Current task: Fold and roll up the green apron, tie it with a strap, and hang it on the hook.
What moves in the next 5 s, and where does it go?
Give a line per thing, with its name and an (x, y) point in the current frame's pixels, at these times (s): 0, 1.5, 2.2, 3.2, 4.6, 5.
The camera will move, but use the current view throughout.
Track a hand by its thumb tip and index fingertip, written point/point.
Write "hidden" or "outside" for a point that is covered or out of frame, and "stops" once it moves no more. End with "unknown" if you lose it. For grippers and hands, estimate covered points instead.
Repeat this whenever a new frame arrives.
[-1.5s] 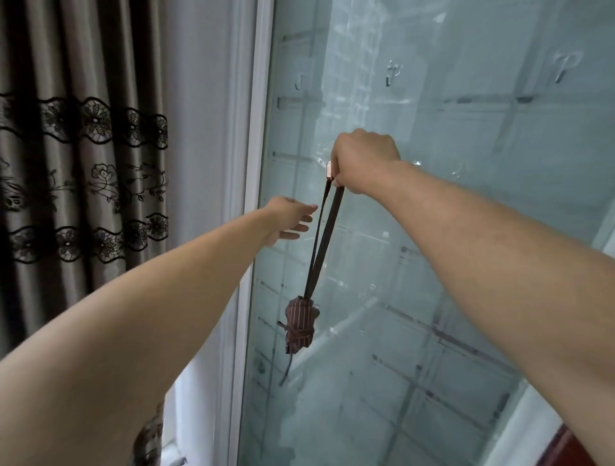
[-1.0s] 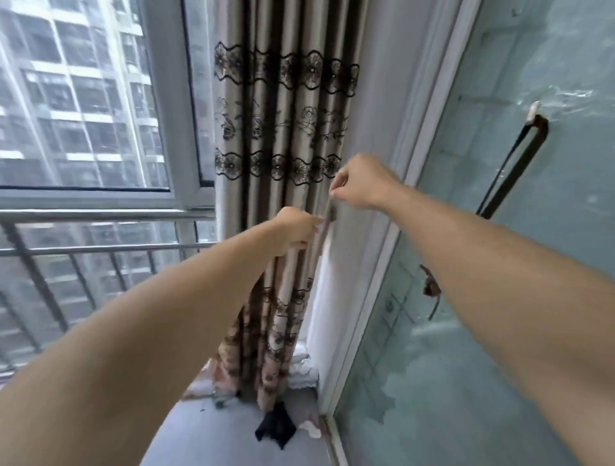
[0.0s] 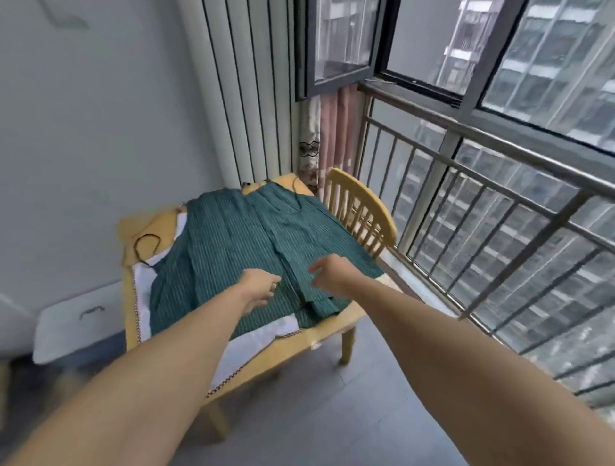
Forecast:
green striped apron: (226, 264) (225, 272) (236, 256) (237, 259) (287, 252) (259, 219)
left hand: (275, 280)/(276, 282) (185, 281)/(179, 287) (216, 234)/(225, 224) (231, 289)/(233, 287) (291, 285)/(288, 287) (241, 217)/(243, 223)
right hand: (312, 282)/(309, 272) (341, 259)/(342, 247) (249, 282)/(247, 285) (264, 279)/(262, 279) (336, 270)/(349, 276) (303, 218)/(312, 223)

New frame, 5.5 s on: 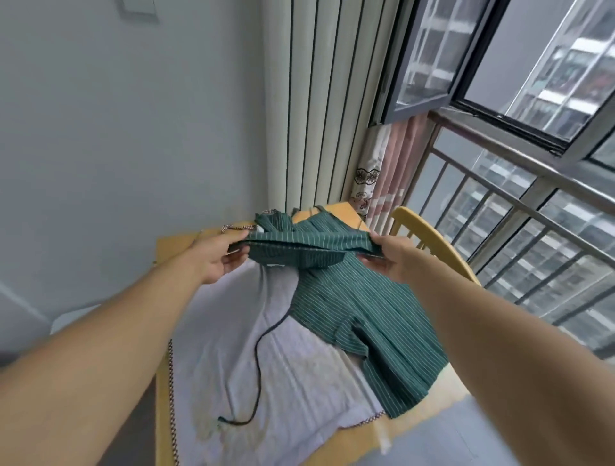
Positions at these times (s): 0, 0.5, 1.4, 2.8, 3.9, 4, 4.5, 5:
green striped apron: (300, 247) (301, 305) (293, 188) (283, 328) (287, 328) (287, 328) (295, 334) (292, 338)
left hand: (249, 236)/(246, 238) (249, 346)/(248, 355) (249, 184)/(250, 188) (277, 339)/(265, 329) (296, 329)/(273, 299) (299, 332)/(274, 298) (303, 335)/(287, 309) (316, 390)/(299, 353)
right hand: (366, 236)/(363, 246) (370, 337)/(371, 346) (364, 191)/(367, 191) (304, 304)/(303, 327) (315, 283)/(332, 289) (313, 306)/(329, 313) (347, 380)/(367, 385) (379, 408)/(389, 427)

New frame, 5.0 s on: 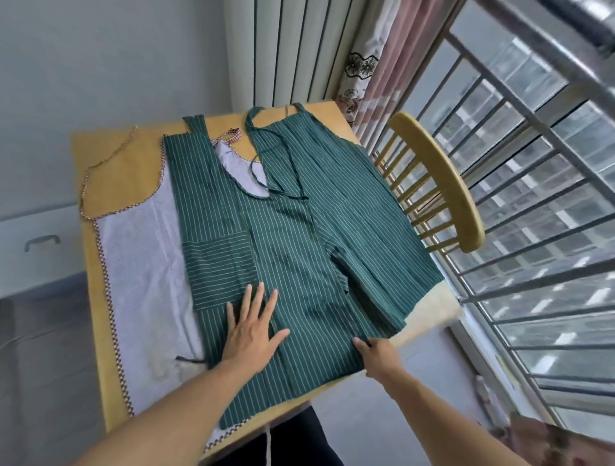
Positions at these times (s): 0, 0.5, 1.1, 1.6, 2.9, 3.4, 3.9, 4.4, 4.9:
green striped apron: (261, 269) (255, 274) (228, 283) (223, 262) (223, 247) (222, 255) (230, 276) (222, 232) (221, 199)
left hand: (288, 326)/(270, 287) (275, 317)/(275, 295) (206, 272)/(186, 274) (203, 237)/(189, 226) (112, 215)/(114, 218) (198, 280)/(183, 286) (249, 337)/(237, 343) (204, 258)/(213, 253) (232, 259)/(218, 241)
right hand: (354, 340)/(363, 358) (321, 366)/(302, 328) (233, 370)/(238, 355) (250, 235)/(250, 212) (249, 218)/(253, 220) (257, 284)/(267, 280) (278, 353)/(282, 355) (273, 220)/(249, 212) (251, 162)/(264, 185)

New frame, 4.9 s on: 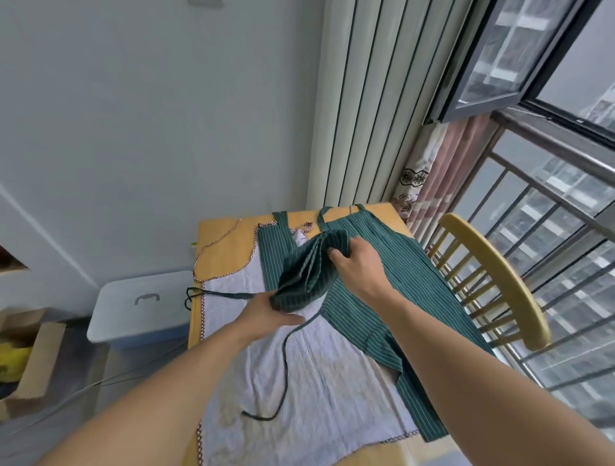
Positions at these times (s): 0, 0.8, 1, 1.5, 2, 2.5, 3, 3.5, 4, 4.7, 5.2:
green striped apron: (304, 271) (322, 352) (315, 369) (304, 336) (304, 334) (308, 325) (310, 334) (314, 340) (313, 340) (310, 320) (314, 346)
left hand: (307, 318)/(297, 303) (306, 393)/(321, 391) (301, 385)/(313, 382) (286, 289)/(287, 286) (297, 280)/(276, 286) (303, 283)/(300, 285) (288, 338)/(273, 339) (291, 375)/(287, 371) (269, 372)/(280, 363) (299, 334)/(294, 328) (299, 340)/(299, 335)
right hand: (331, 247)/(338, 263) (351, 373)/(352, 384) (340, 365)/(339, 372) (324, 275)/(324, 278) (306, 283)/(316, 282) (310, 277)/(308, 278) (327, 344)/(345, 348) (346, 365)/(351, 371) (336, 408)/(317, 374) (332, 358)/(333, 358) (334, 312)/(332, 329)

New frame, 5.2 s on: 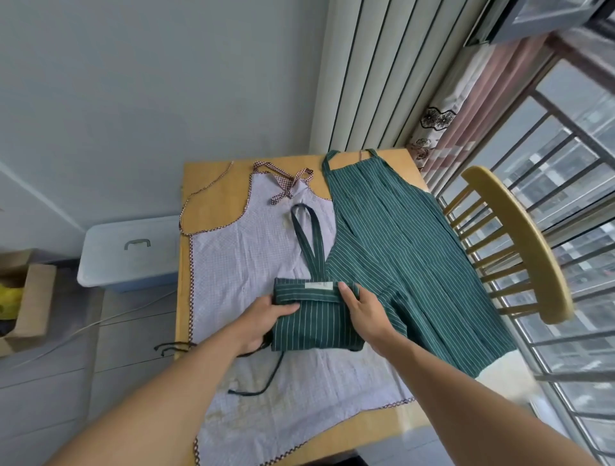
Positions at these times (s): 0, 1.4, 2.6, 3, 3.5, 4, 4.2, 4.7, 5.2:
green striped apron: (315, 315) (304, 325) (307, 320) (308, 326) (311, 327) (316, 340) (316, 336) (316, 324) (323, 317)
left hand: (300, 309)/(299, 302) (280, 302)/(274, 302) (284, 302)/(278, 295) (292, 315)/(284, 319) (292, 316)/(290, 323) (302, 327)/(303, 337) (298, 319)/(299, 326) (296, 313)/(288, 316) (325, 318)/(314, 289)
right hand: (340, 282)/(336, 299) (324, 312)/(336, 310) (316, 304)/(324, 286) (320, 314)/(329, 321) (322, 324)/(324, 337) (330, 344)/(324, 346) (333, 364)/(330, 339) (340, 319)/(348, 309) (338, 312)/(337, 300)

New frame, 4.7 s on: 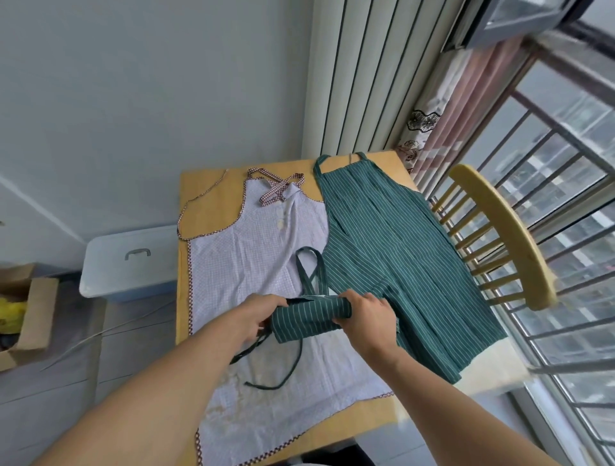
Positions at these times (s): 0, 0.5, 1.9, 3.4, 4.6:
green striped apron: (309, 317) (314, 308) (328, 301) (314, 286) (320, 294)
left hand: (290, 308)/(283, 312) (314, 307)/(305, 282) (331, 320)/(334, 313) (305, 281)/(312, 284) (308, 271)/(327, 283)
right hand: (332, 311)/(339, 302) (328, 302)/(327, 292) (332, 294)/(332, 278) (305, 327)/(310, 318) (319, 314)/(330, 295)

